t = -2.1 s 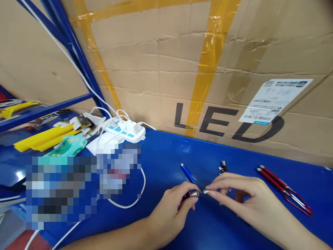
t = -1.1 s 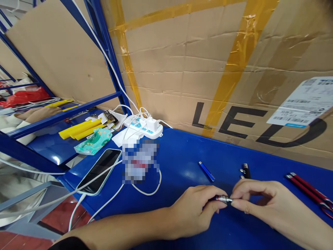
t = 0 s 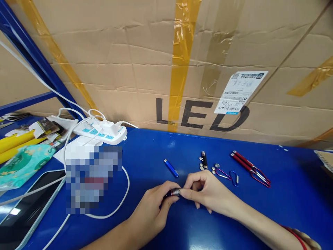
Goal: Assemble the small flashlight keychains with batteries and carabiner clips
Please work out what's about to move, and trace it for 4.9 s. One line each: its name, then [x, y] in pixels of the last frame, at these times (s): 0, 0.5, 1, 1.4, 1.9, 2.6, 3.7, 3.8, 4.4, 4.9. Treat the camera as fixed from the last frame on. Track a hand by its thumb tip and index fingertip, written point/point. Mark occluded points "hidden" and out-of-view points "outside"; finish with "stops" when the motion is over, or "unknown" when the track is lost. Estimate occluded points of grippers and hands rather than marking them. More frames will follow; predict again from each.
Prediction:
purple mini flashlight: [171, 194] [169, 188] [167, 188] [166, 189] [166, 179] [164, 183] [162, 183] [159, 182] [159, 194] [160, 194]
silver end cap: [179, 192] [179, 187] [177, 183] [175, 181] [166, 175] [163, 175] [160, 174] [158, 172] [161, 185] [162, 188]
black carabiner clip: hidden [219, 194] [215, 194] [214, 196] [189, 179] [183, 192] [180, 193] [178, 190] stops
left hand: [175, 194]/[182, 196] [174, 189]/[180, 190] [175, 186]/[180, 188] [174, 184]/[177, 188] [167, 175]/[171, 186] [182, 184]/[170, 189] [180, 182]/[166, 188] [178, 180]/[163, 187] [171, 185]/[166, 200] [172, 187]/[167, 202]
right hand: [175, 195]/[184, 199] [218, 150]/[219, 152] [224, 200]/[224, 201] [220, 194]/[213, 197] [185, 178]/[182, 177] [180, 194]/[176, 196] [182, 197]/[174, 190] [180, 200]/[174, 188] [180, 199]/[171, 183] [179, 196]/[175, 197]

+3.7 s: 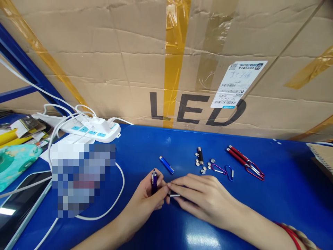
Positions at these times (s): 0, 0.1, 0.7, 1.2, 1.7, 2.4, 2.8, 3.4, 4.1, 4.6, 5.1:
purple mini flashlight: [154, 183] [151, 182] [152, 194] [153, 194] [168, 194] [164, 188] [169, 191] [241, 144] [239, 151] stops
silver end cap: [154, 172] [151, 171] [154, 184] [156, 186] [170, 191] [173, 184] [180, 185] [250, 147] hidden hidden hidden
black carabiner clip: [173, 194] [170, 191] [171, 192] [172, 190] [174, 180] [178, 181] [196, 196] [264, 156] [256, 165] stops
blue mini flashlight: [166, 165] [166, 165] [166, 165] [166, 165] [166, 165] [166, 165] [166, 165] [166, 165] [166, 164] [165, 165] [157, 172]
left hand: [174, 180]/[160, 187] [172, 179]/[157, 185] [165, 183]/[159, 199] [166, 185]/[161, 201] [173, 194]/[175, 208] [172, 189]/[176, 194] [170, 193]/[170, 179] [164, 189]/[168, 182] [147, 184]/[173, 171] [148, 177]/[170, 169] [155, 172]/[161, 172]
right hand: [177, 196]/[169, 189] [174, 198]/[168, 186] [174, 198]/[165, 181] [173, 194]/[170, 195] [180, 187]/[172, 180] [178, 193]/[166, 169] [181, 185]/[171, 186] [249, 145]/[253, 155] [246, 147]/[245, 150] [208, 177]/[203, 176] [200, 164]/[197, 166]

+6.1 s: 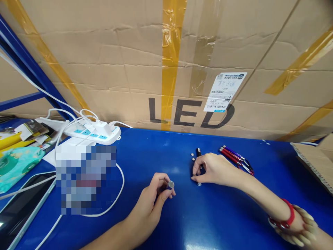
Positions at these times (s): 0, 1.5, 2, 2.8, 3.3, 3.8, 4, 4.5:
silver button battery: hidden [193, 158] [190, 159] [179, 177] hidden hidden hidden hidden
silver button battery: hidden [199, 165] [199, 165] [199, 165] [199, 165] [198, 165] [196, 171] [187, 170]
right hand: [194, 177]/[195, 178] [196, 159]/[194, 159] [193, 160]/[190, 161] [179, 181]/[180, 180] [179, 191]/[171, 187] [202, 165]/[199, 168] [199, 171]/[198, 172] [188, 170]/[187, 173]

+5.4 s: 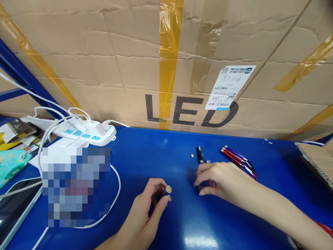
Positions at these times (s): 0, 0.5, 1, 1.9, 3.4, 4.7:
blue mini flashlight: [163, 192] [166, 198] [169, 205] [165, 197] [169, 204] [163, 190]
silver end cap: [200, 188] [185, 180] [181, 203] [177, 194] [181, 204] [170, 185]
silver button battery: [169, 189] [173, 195] hidden hidden hidden hidden
left hand: [165, 194]/[169, 192] [167, 198]/[171, 194] [169, 209]/[176, 207] [167, 199]/[179, 195] [171, 206]/[183, 209] [166, 189]/[169, 188]
right hand: [201, 192]/[196, 190] [186, 178]/[185, 181] [178, 207]/[182, 205] [181, 198]/[178, 194] [187, 194]/[185, 203] [240, 173]/[225, 166]

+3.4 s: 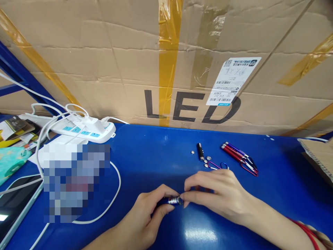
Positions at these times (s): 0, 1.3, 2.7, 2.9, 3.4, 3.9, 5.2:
blue mini flashlight: [169, 201] [165, 186] [154, 198] [151, 197] [144, 194] [149, 199] [169, 193]
silver end cap: [181, 200] [170, 182] [154, 179] [152, 177] [146, 181] [152, 188] [175, 188]
blue carabiner clip: [224, 166] [227, 169] [174, 199] [174, 206] [166, 200] [167, 199] [189, 193]
left hand: [171, 203]/[183, 205] [166, 185]/[169, 184] [168, 181]/[166, 195] [172, 182]/[161, 193] [165, 185]/[153, 198] [166, 190]/[159, 205] [172, 194]/[174, 195]
right hand: [188, 190]/[185, 199] [241, 170]/[226, 162] [171, 204]/[168, 200] [170, 207]/[169, 208] [176, 205]/[164, 192] [173, 200]/[170, 201] [179, 195]/[161, 184]

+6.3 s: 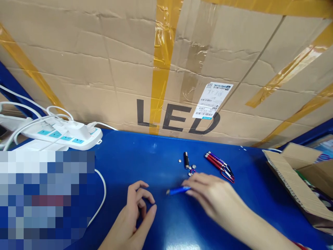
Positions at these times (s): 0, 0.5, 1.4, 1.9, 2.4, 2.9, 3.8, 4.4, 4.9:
blue mini flashlight: [178, 190] [209, 162] [208, 165] stops
blue carabiner clip: [205, 183] [220, 169] [221, 180] stops
black mini flashlight: [186, 160] [186, 160] [141, 196] [148, 199] [150, 208] [150, 213] [148, 206] [149, 208] [151, 208]
silver button battery: [180, 160] [180, 160] [178, 164] [177, 166] [162, 194] hidden hidden hidden hidden
silver button battery: [190, 174] [190, 174] [190, 174] [190, 174] [190, 174] [190, 174] [189, 177] [181, 194] [169, 186]
left hand: [153, 201]/[148, 189] [153, 204]/[150, 194] [151, 193]/[158, 191] [155, 198]/[159, 206] [158, 209]/[161, 215] [161, 214]/[163, 216] [157, 206]/[158, 213] [158, 208]/[160, 215] [158, 206]/[166, 206]
right hand: [189, 189]/[182, 188] [212, 164]/[211, 163] [169, 180]/[167, 174] [178, 165]/[179, 166] [164, 194]/[162, 196] [163, 215]/[155, 216] [192, 178]/[191, 180] [183, 198]/[180, 198] [170, 186]/[167, 187]

